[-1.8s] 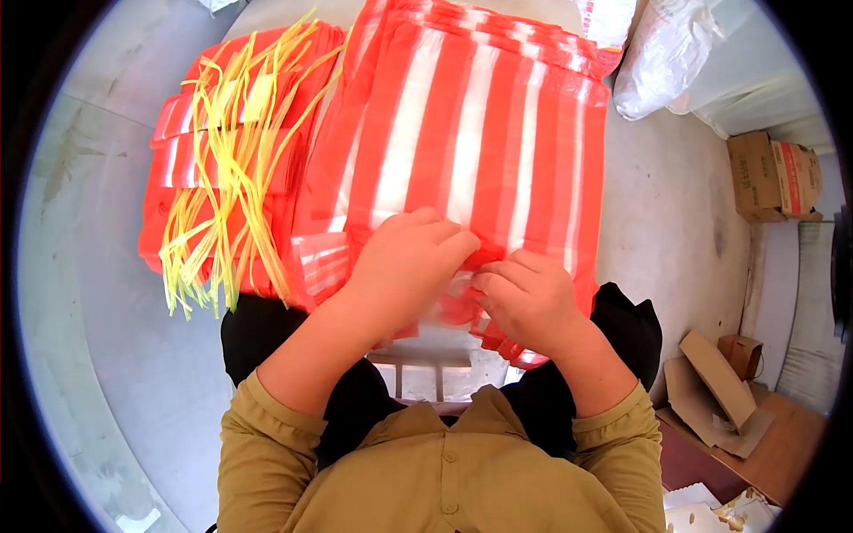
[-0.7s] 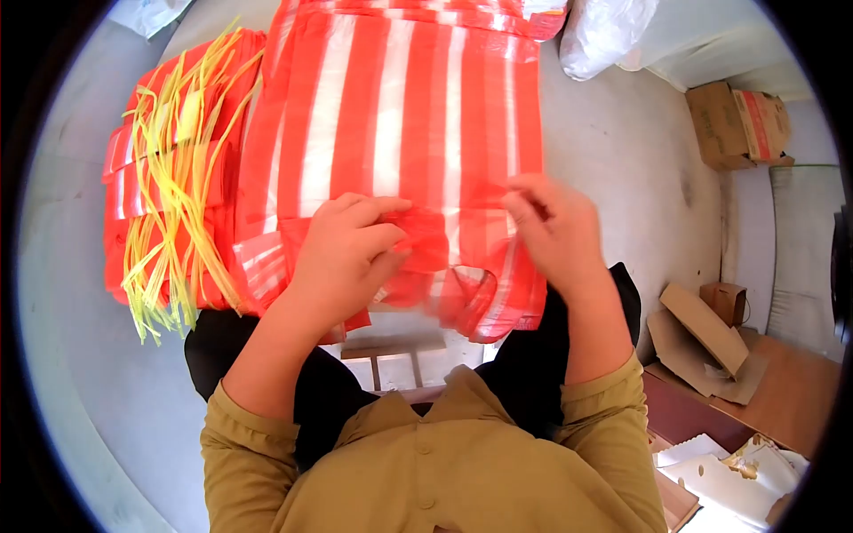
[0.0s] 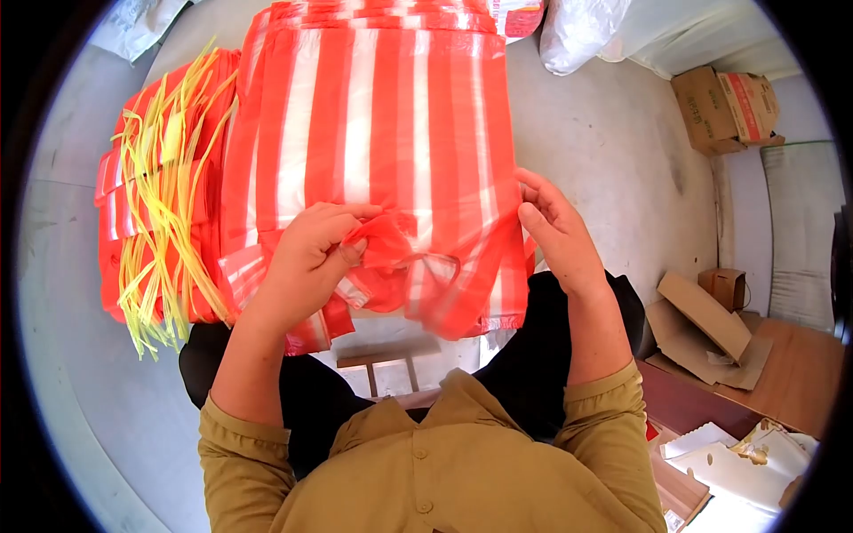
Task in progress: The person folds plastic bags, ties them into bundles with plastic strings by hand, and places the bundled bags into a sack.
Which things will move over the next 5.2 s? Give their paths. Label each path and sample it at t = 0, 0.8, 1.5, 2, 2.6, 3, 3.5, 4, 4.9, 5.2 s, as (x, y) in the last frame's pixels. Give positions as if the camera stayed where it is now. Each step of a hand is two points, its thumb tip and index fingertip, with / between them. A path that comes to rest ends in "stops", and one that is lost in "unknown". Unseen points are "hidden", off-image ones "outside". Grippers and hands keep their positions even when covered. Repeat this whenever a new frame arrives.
red and white striped plastic bags (folded bunch): (386, 153) (379, 151) (370, 146) (367, 145) (372, 147) (371, 145) (368, 147) (370, 144) (368, 139) (369, 159)
left hand: (363, 240)/(373, 222) (356, 268)/(375, 252) (362, 268)/(379, 252) (361, 274)/(364, 261) (366, 275)/(377, 267) (369, 284)/(376, 276) (378, 252)/(371, 245) (374, 243)/(369, 228) (308, 257)/(311, 230) (296, 244)/(288, 227)
right hand: (521, 203)/(514, 173) (495, 297)/(458, 253) (444, 237)/(429, 234) (416, 239)/(406, 228) (413, 233)/(412, 227) (402, 234)/(392, 219) (407, 218)/(403, 205) (417, 262)/(405, 250) (433, 241)/(415, 227) (420, 203)/(425, 207)

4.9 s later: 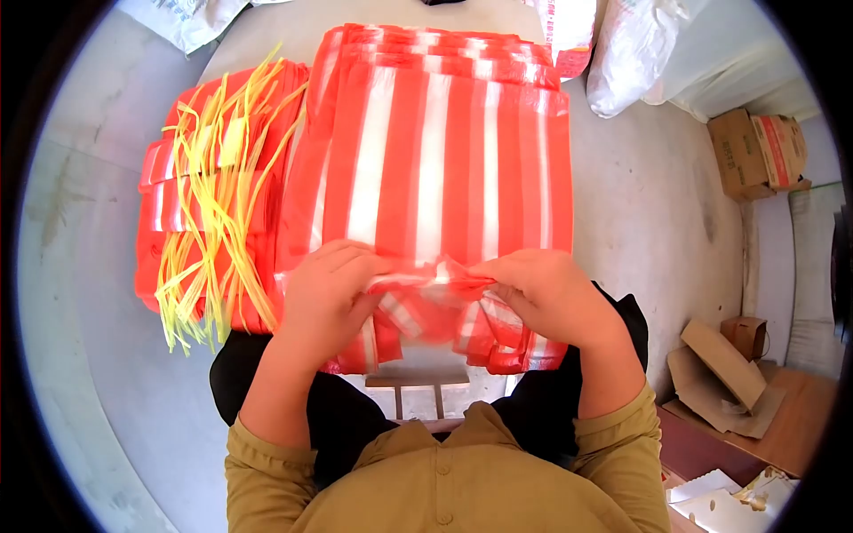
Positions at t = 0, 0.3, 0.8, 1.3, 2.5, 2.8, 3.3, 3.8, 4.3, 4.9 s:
red and white striped plastic bags (folded bunch): (446, 184) (443, 201) (442, 197) (440, 200) (447, 201) (453, 218) (456, 214) (458, 213) (446, 213) (458, 218)
left hand: (377, 287)/(383, 264) (365, 274)/(358, 256) (357, 244)/(347, 249) (340, 250)/(323, 246) (327, 269)/(341, 239) (333, 245)/(330, 247) (350, 196)/(335, 185) (344, 194)/(332, 188) (314, 218)/(305, 200) (336, 271)/(334, 243)
right hand: (497, 287)/(482, 273) (486, 249)/(489, 252) (540, 266)/(536, 220) (554, 264)/(545, 259) (568, 280)/(552, 255) (571, 257)/(566, 258) (561, 227)/(564, 230) (562, 219)/(571, 215) (569, 288)/(580, 230) (572, 293)/(572, 249)

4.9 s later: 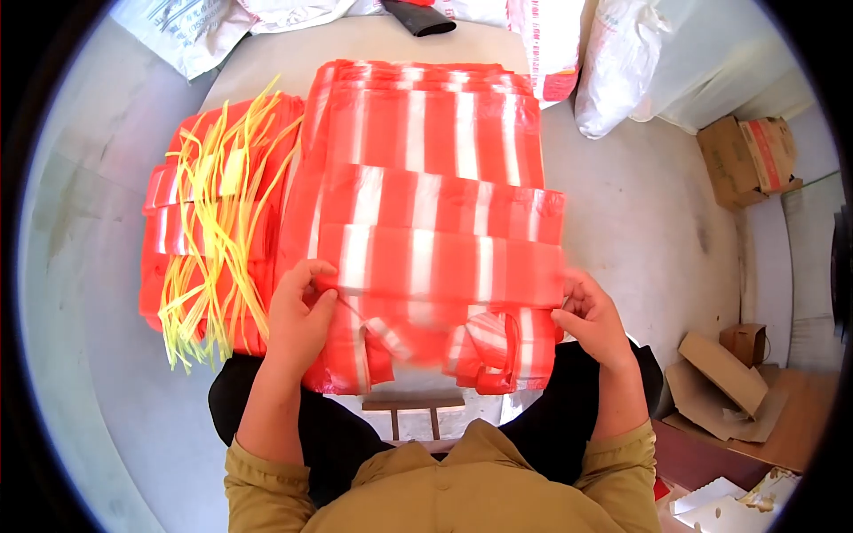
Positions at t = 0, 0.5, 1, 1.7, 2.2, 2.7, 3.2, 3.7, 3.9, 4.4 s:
red and white striped plastic bags (folded bunch): (443, 247) (442, 254) (443, 278) (441, 263) (449, 264) (457, 259) (444, 256) (434, 221) (425, 244) (427, 245)
left hand: (330, 296)/(328, 270) (322, 303)/(331, 274) (318, 309)/(328, 292) (337, 259)/(315, 210) (347, 261)/(346, 228) (404, 299)/(416, 249) (382, 274)/(396, 246) (423, 311)/(410, 259) (435, 323)/(402, 259) (438, 332)/(394, 254)
right hand: (554, 313)/(554, 272) (550, 310)/(542, 282) (565, 300)/(561, 295) (559, 234)/(551, 237) (564, 230)/(570, 212) (460, 286)/(439, 249) (525, 264)/(505, 233) (518, 230)/(513, 191) (471, 258)/(488, 202) (446, 270)/(459, 207)

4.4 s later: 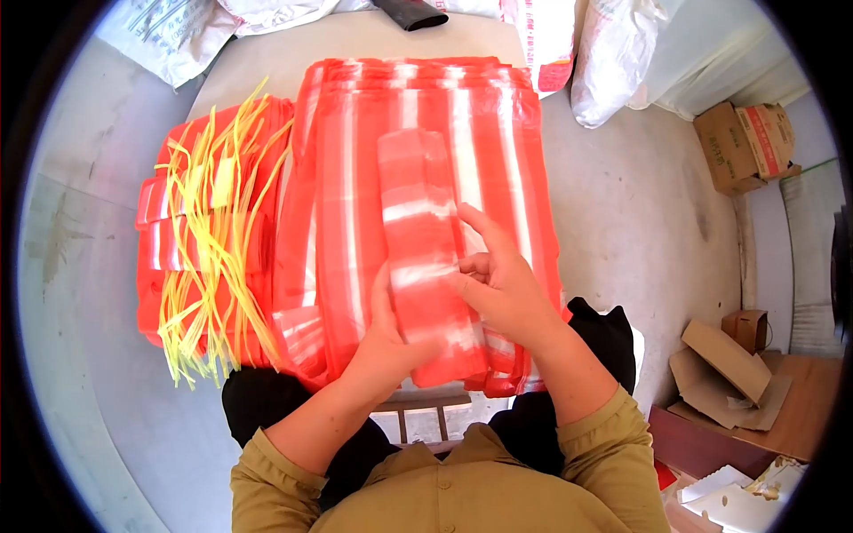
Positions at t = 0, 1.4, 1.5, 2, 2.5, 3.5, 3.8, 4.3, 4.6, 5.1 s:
red and white striped plastic bags (folded bunch): (429, 253) (466, 283) (466, 283) (458, 288) (446, 265) (452, 260) (446, 259) (452, 258) (464, 252) (471, 262)
yellow plastic string: hidden hidden hidden hidden hidden hidden hidden hidden (242, 207) (316, 192)
left hand: (445, 343)/(395, 262) (452, 386)/(471, 329) (450, 385)/(469, 329) (438, 387)/(459, 322) (441, 361)/(448, 295) (321, 280)/(304, 249) (261, 273)/(235, 248) (259, 267)/(237, 244) (239, 249)/(234, 229) (369, 276)/(363, 244)
right hand: (451, 279)/(461, 211) (486, 212)/(480, 170) (492, 223)/(485, 178) (476, 233)/(484, 177) (459, 277)/(488, 204) (461, 273)/(486, 202) (455, 277)/(475, 203) (460, 274)/(484, 199) (475, 265)/(491, 202) (479, 257)/(471, 212)

